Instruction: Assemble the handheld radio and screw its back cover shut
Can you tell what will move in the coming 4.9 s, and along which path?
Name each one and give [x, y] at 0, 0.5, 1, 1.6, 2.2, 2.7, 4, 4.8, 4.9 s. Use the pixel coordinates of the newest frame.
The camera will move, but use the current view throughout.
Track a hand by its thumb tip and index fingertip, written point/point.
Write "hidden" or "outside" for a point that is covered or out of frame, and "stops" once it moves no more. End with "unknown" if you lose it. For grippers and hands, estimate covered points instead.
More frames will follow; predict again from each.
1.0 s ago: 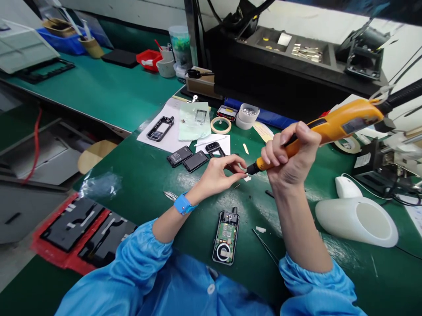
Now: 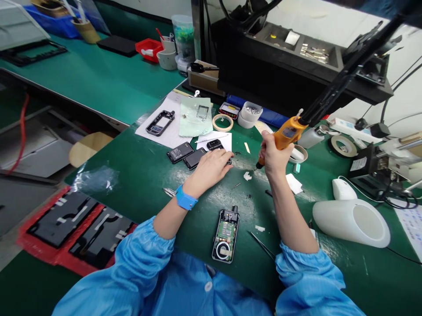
orange electric screwdriver: [284, 138] [273, 137] [280, 135] [297, 165] [279, 228] [277, 226] [268, 226] [248, 218] [247, 218]
left hand: [228, 164]/[230, 158] [230, 166]/[230, 162] [232, 165]/[232, 167] [240, 187]/[239, 191] [222, 214]/[227, 214] [222, 215]/[226, 214] [221, 215]/[226, 213] [219, 213]/[222, 215] [219, 212]/[222, 215]
right hand: [261, 127]/[267, 144] [258, 121]/[255, 138] [263, 118]/[256, 140] [312, 154]/[263, 168] [319, 249]/[246, 230] [308, 246]/[244, 229] [285, 257]/[241, 235] [304, 235]/[228, 229] [293, 233]/[226, 227]

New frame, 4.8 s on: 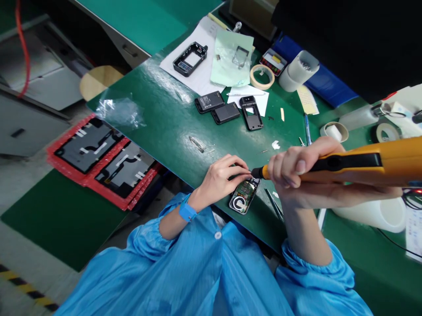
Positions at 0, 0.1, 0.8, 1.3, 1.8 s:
orange electric screwdriver: [349, 164] [352, 162] [309, 155] [300, 158] [306, 154]
left hand: [249, 173]/[249, 176] [249, 172]/[249, 177] [250, 187]/[254, 164] stops
right hand: outside/[302, 176] outside/[301, 173] [337, 161]/[265, 166] [348, 162]/[263, 172] [336, 167]/[264, 167]

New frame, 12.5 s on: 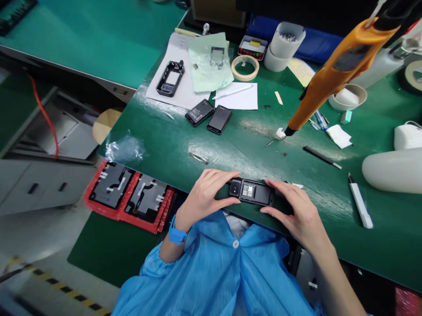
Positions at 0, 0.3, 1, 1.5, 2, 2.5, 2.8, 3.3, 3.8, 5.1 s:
orange electric screwdriver: [332, 75] [332, 75] [332, 75] [332, 75] [332, 75] [332, 75] [332, 75] [332, 75] [332, 75] [324, 90]
handheld radio body: [251, 192] [252, 192] [247, 211] [249, 226] [247, 229] [248, 222] [252, 194] [258, 186] [258, 186] [260, 191]
black radio back cover: [252, 191] [252, 192] [249, 212] [252, 226] [250, 230] [251, 222] [253, 192] [259, 185] [258, 185] [260, 190]
left hand: [239, 199]/[240, 173] [241, 199]/[241, 176] [244, 196]/[250, 172] [250, 208]/[258, 190] [259, 213]/[261, 199] [254, 196]/[257, 198] [261, 191]/[242, 157] [263, 126]/[271, 116] [274, 130]/[277, 116] [249, 143]/[253, 146]
right hand: [263, 208]/[268, 179] [262, 205]/[264, 180] [242, 224]/[265, 213] [243, 242]/[264, 237] [240, 247]/[261, 239] [241, 238]/[263, 228] [258, 210]/[276, 186] [265, 199]/[273, 177] [266, 198]/[275, 178] [296, 83]/[305, 79]

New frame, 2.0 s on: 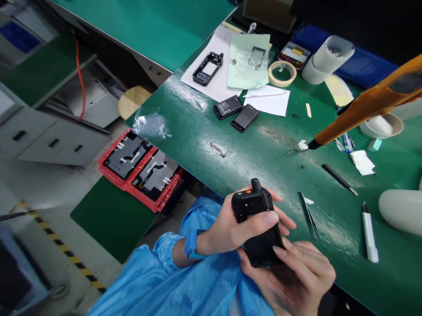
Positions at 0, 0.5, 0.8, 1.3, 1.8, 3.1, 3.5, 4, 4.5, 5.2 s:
orange electric screwdriver: [371, 101] [371, 101] [371, 101] [371, 101] [371, 101] [371, 111] [402, 102] [375, 101] [368, 100] [398, 97]
handheld radio body: [259, 227] [259, 221] [264, 197] [269, 191] [268, 192] [269, 197] stops
black radio back cover: [260, 229] [260, 223] [265, 196] [270, 191] [269, 191] [270, 196] stops
left hand: [283, 212]/[279, 202] [279, 196]/[274, 201] [278, 196]/[263, 159] [289, 135]/[299, 127] [296, 141]/[302, 128] [269, 148]/[272, 152] [268, 138]/[280, 134] [268, 149]/[271, 143] [270, 139]/[266, 143] [273, 150]/[267, 148]
right hand: [247, 243]/[272, 240] [248, 235]/[274, 231] [267, 214]/[291, 195] [274, 206]/[288, 187] [274, 206]/[289, 187] [342, 98]/[349, 97] [379, 75]/[339, 116] [352, 78]/[321, 115] [338, 77]/[318, 112] [364, 66]/[329, 112]

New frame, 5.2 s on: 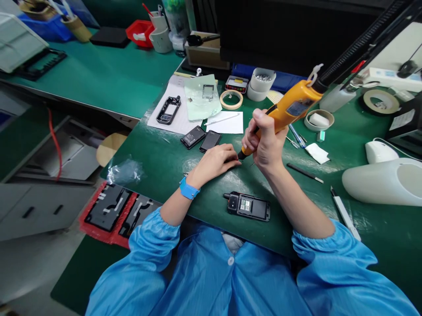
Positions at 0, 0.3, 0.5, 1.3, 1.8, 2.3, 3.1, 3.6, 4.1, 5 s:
orange electric screwdriver: [284, 116] [275, 115] [273, 116] [268, 119] [279, 114] [285, 121] [297, 170] [287, 174] [294, 185] [313, 169]
handheld radio body: [249, 206] [249, 206] [249, 206] [249, 206] [249, 206] [249, 206] [250, 204] [250, 203] [251, 204] [250, 198]
left hand: [239, 162]/[235, 162] [236, 156]/[234, 159] [236, 156]/[236, 159] [237, 159]/[237, 162] [240, 164]/[239, 166] [242, 171]/[240, 173] [239, 186]/[239, 190] [237, 185]/[239, 191] [237, 186]/[240, 192] [245, 187]/[243, 187]
right hand: [251, 103]/[254, 130] [246, 106]/[255, 130] [243, 110]/[253, 130] [238, 113]/[249, 134] [245, 109]/[253, 133] [238, 122]/[251, 145] [323, 189]/[248, 197] [298, 195]/[243, 197] [259, 190]/[248, 205] unknown

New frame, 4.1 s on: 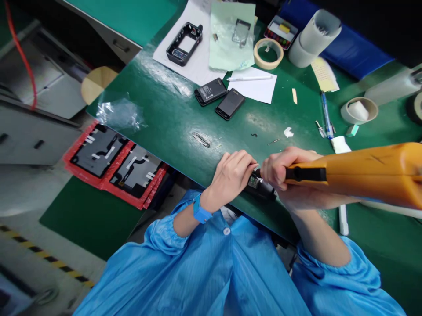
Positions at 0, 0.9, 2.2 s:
orange electric screwdriver: [343, 174] outside [413, 188]
left hand: [254, 162]/[253, 169] [262, 166]/[257, 166] [263, 172]/[260, 172]

